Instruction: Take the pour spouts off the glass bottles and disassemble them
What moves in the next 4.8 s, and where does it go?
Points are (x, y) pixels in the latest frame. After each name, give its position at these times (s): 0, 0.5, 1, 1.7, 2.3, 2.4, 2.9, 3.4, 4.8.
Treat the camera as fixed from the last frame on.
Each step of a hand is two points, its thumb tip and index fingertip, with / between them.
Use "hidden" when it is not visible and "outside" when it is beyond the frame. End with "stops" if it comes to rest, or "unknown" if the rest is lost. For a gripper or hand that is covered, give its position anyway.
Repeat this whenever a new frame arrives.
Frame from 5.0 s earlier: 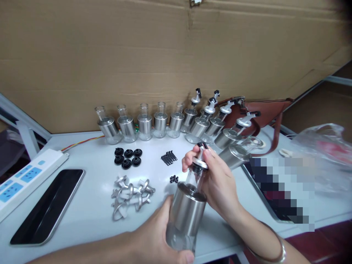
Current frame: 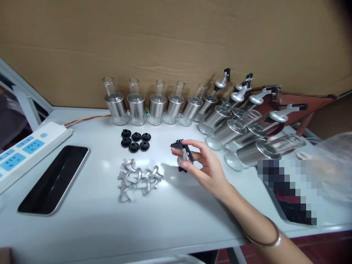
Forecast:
silver pour spout body: (185, 157) (186, 156) (189, 163) (180, 206) (185, 220) (186, 224) (185, 213) stops
black spout lever: (189, 152) (191, 151) (197, 157) (189, 197) (193, 208) (194, 189) (196, 142) (194, 149) (183, 145)
black ribbed stopper: (182, 166) (183, 168) (184, 170) (173, 215) (176, 225) (176, 224) (175, 219) (175, 219) hidden
right hand: (178, 163)/(182, 146) (181, 161)/(185, 144) (189, 170)/(192, 150) (175, 227)/(188, 196) (184, 210)/(195, 205) (199, 200)/(201, 208) (200, 140)/(198, 145) (195, 151)/(191, 149) (183, 159)/(176, 156)

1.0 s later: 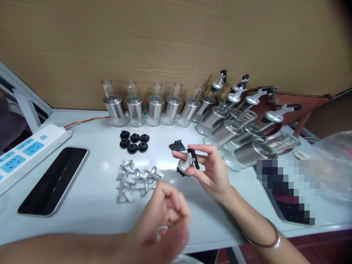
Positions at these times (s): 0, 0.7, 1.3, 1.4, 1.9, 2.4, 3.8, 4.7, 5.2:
silver pour spout body: (186, 164) (177, 206) (182, 220) (183, 224) (183, 213) (183, 212) (182, 211) (176, 200) (174, 196)
black spout lever: (194, 158) (186, 197) (189, 208) (191, 189) (194, 143) (192, 149) (181, 145) (184, 143) (184, 143)
black ribbed stopper: (181, 171) (170, 215) (174, 225) (173, 224) (173, 219) (172, 219) hidden hidden hidden
right hand: (185, 171)/(189, 151) (171, 226)/(185, 196) (180, 209)/(192, 205) (194, 200)/(197, 208) (197, 140)/(196, 145) (193, 151)/(190, 150) (181, 160)/(174, 156) (181, 182)/(189, 199) (179, 180)/(195, 193)

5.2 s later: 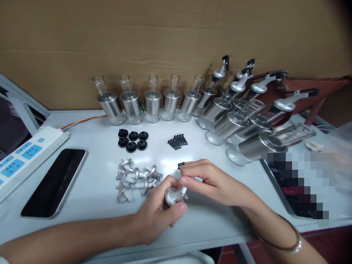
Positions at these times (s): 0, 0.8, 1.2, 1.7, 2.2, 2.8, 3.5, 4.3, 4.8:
silver pour spout body: (174, 195) (175, 195) (176, 195) (176, 195) (176, 196) (176, 195) (177, 196) (187, 188) (182, 187)
left hand: (187, 204)/(180, 198) (187, 199)/(180, 196) (187, 200)/(179, 197) (189, 201)/(180, 196) (188, 200)/(180, 196) (189, 200)/(180, 195) (183, 200)/(184, 199) (189, 201)/(169, 182) (174, 179)/(160, 193)
right hand: (179, 179)/(196, 192) (191, 156)/(186, 161) (192, 161)/(181, 162) (187, 168)/(177, 163) (181, 172)/(177, 173) (183, 170)/(175, 167) (183, 203)/(185, 201) (187, 186)/(195, 194) (188, 196)/(179, 188)

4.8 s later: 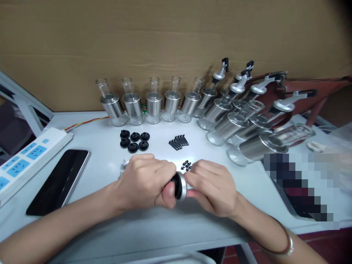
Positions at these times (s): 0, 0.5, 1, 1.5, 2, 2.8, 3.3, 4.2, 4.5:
silver pour spout body: (183, 186) (190, 192) (178, 173) (179, 163) (171, 162) (153, 163) hidden hidden hidden
black ribbed stopper: (177, 186) (182, 191) (159, 159) (132, 131) (133, 134) stops
pile of silver spout bodies: (124, 167) (124, 167) (124, 167) (124, 167) (124, 167) (144, 182) (145, 185) (145, 191) (146, 191)
left hand: (175, 177)/(162, 192) (178, 177)/(162, 198) (161, 157)/(145, 160) (133, 131)/(132, 128) (134, 133)/(134, 132) (130, 199)/(150, 154) (136, 196)/(152, 164) (116, 203)/(153, 172) (117, 187)/(155, 168)

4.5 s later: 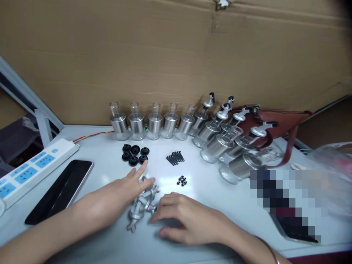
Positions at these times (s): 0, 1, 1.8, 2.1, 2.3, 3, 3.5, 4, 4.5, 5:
glass bottle with steel sleeve: (208, 133) (208, 133) (208, 133) (208, 133) (211, 130) (189, 237) (182, 228) (183, 226) (185, 228) (183, 216)
silver pour spout body: (223, 114) (223, 114) (221, 112) (221, 112) (228, 108) (228, 224) (199, 196) (197, 184) (207, 176) (238, 193)
black spout lever: (227, 106) (227, 106) (230, 102) (231, 101) (232, 100) (247, 214) (204, 182) (195, 166) (206, 154) (241, 175)
pile of silver spout bodies: (144, 202) (142, 191) (137, 195) stops
left hand: (117, 198)/(153, 181) (130, 172)/(141, 164) outside/(199, 262) outside/(194, 260) outside/(198, 256) outside/(193, 200) outside/(201, 223) outside/(200, 220) outside/(200, 214) outside/(196, 209)
right hand: (159, 237)/(149, 225) (93, 240)/(99, 217) (226, 112)/(236, 95) (218, 118)/(219, 105) (225, 114)/(225, 100) (240, 245)/(238, 204) (209, 206)/(185, 199) (212, 186)/(186, 184) (226, 172)/(194, 173) (203, 204)/(224, 192)

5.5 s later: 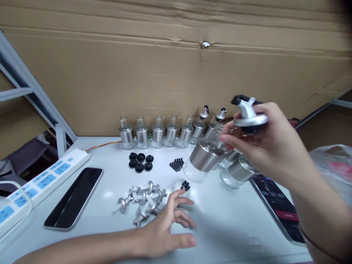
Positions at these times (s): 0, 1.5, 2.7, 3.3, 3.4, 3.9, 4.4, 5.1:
glass bottle with steel sleeve: (203, 157) (208, 141) stops
silver pour spout body: (250, 118) (178, 199) (180, 213) (179, 210) (179, 210) (179, 208) (179, 205) (190, 207)
black spout lever: (245, 99) (173, 191) (192, 165) (190, 164) (190, 164) (187, 161) stops
left hand: (198, 246)/(185, 192) (183, 199)/(181, 207) (189, 225)/(183, 216) (190, 224)/(184, 214) (191, 224)/(184, 214) (190, 218)/(179, 209) (189, 209)/(179, 208) (187, 206)/(186, 213)
right hand: (217, 138)/(234, 121) (178, 206)/(185, 202) (196, 168)/(189, 167) (194, 170)/(190, 170) (193, 171)/(189, 169) (194, 169)/(187, 166) (195, 168)/(188, 164) (188, 185)/(193, 199)

